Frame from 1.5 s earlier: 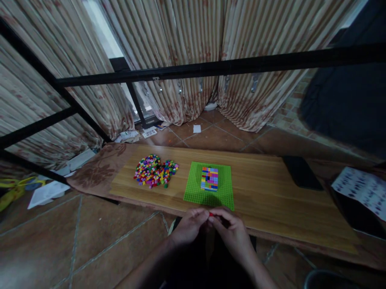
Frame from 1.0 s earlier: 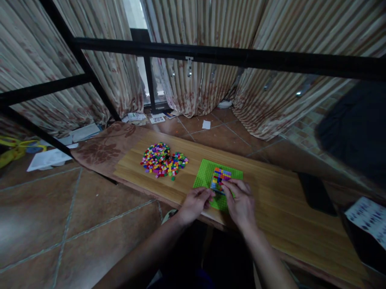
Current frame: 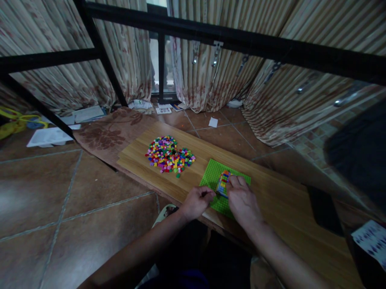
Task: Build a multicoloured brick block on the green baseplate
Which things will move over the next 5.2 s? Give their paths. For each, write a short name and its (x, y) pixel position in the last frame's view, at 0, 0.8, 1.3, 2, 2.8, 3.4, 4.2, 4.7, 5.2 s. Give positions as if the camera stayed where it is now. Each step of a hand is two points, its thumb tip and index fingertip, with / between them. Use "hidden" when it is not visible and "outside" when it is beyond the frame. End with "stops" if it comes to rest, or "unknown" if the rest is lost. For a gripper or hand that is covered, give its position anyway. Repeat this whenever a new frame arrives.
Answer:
small green brick: hidden hidden hidden hidden hidden (223, 230) (235, 194) hidden hidden
left hand: (216, 195)/(216, 201) (217, 195)/(222, 192) (219, 198)/(223, 190) (189, 187)/(192, 182) (178, 179)/(178, 177) (224, 231)/(226, 218) (227, 202)/(236, 190) (228, 201)/(238, 193) (227, 200)/(237, 193)
right hand: (232, 189)/(225, 191) (236, 196)/(229, 186) (234, 201)/(228, 187) (235, 219)/(226, 201) (203, 247)/(197, 239) (225, 234)/(219, 222) (242, 196)/(236, 193) (243, 195)/(239, 192) (242, 192)/(238, 192)

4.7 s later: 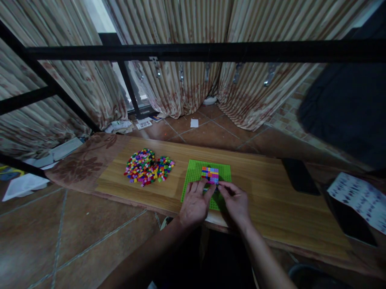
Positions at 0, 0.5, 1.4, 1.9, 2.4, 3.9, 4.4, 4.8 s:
small yellow brick: hidden hidden hidden hidden hidden (191, 189) (202, 180) (203, 179)
left hand: (208, 196)/(216, 186) (208, 196)/(216, 186) (165, 203)/(168, 192) (136, 189)/(137, 182) (140, 182)/(142, 181) (196, 189)/(200, 184) (203, 184)/(204, 177) (203, 183)/(202, 176)
right hand: (220, 186)/(217, 184) (218, 184)/(218, 184) (224, 200)/(224, 199) (214, 206)/(218, 205) (214, 206)/(216, 205) (215, 189)/(211, 185) (216, 188)/(213, 183) (217, 190)/(214, 184)

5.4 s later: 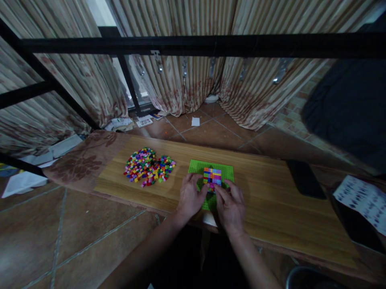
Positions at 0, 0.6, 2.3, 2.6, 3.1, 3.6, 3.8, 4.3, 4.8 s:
small purple brick: hidden hidden hidden hidden hidden hidden (154, 190) (198, 204) (204, 194)
left hand: (207, 184)/(205, 178) (210, 184)/(203, 177) (130, 191)/(131, 184) (129, 186)/(132, 181) (133, 185)/(133, 181) (130, 183)/(130, 184) (149, 190)/(147, 189) (196, 202)/(199, 202) (203, 193)/(207, 193)

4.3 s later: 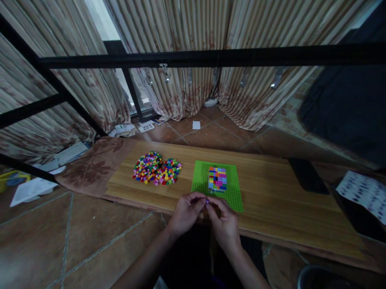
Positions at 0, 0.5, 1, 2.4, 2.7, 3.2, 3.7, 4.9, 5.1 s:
small purple brick: (207, 202) (212, 193) (214, 186) (215, 186) (215, 186) hidden hidden hidden hidden
left hand: (206, 200)/(208, 200) (211, 192)/(215, 192) (211, 185)/(217, 184) (214, 183)/(210, 177) (214, 183)/(210, 176) (216, 183)/(210, 177) (214, 180)/(207, 175) (146, 188)/(148, 182) (146, 187)/(149, 185)
right hand: (208, 206)/(205, 200) (214, 198)/(211, 194) (216, 190)/(213, 187) (217, 190)/(214, 187) (217, 190)/(215, 188) (224, 189)/(222, 187) (233, 190)/(231, 189) (191, 208)/(192, 205) (190, 208)/(192, 204)

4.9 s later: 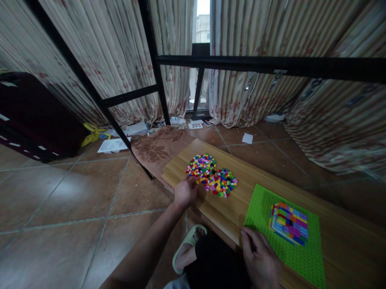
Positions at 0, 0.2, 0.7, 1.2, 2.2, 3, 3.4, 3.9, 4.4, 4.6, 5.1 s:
pink square brick: hidden hidden hidden hidden hidden hidden hidden hidden (207, 160) (206, 165) (217, 203)
left hand: (196, 186)/(198, 181) (197, 185)/(199, 184) (199, 188)/(202, 183) (198, 175)/(192, 164) (199, 182)/(200, 173) (205, 161)/(207, 158) (205, 162)/(207, 162) (205, 161)/(206, 162) (209, 158)/(209, 162) (210, 167)/(210, 167) (218, 202)/(221, 206)

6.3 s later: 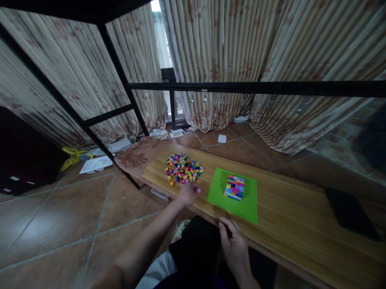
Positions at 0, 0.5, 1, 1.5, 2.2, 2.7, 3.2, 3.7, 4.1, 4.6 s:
small blue brick: hidden hidden hidden hidden hidden hidden (221, 186) (230, 189) (229, 188) hidden
left hand: (197, 191)/(200, 193) (180, 205)/(184, 203) (169, 193)/(169, 186) (174, 185)/(177, 180) (169, 174)/(173, 171) (172, 171)/(174, 170) (220, 188)/(222, 186) (228, 192)/(230, 188) stops
right hand: (222, 225)/(218, 219) (214, 228)/(209, 223) (196, 196)/(192, 193) (194, 189)/(192, 185) (186, 191)/(183, 188) (188, 198)/(183, 196) (223, 210)/(219, 205) (240, 211)/(235, 206) (236, 196)/(231, 190) (234, 196)/(230, 189)

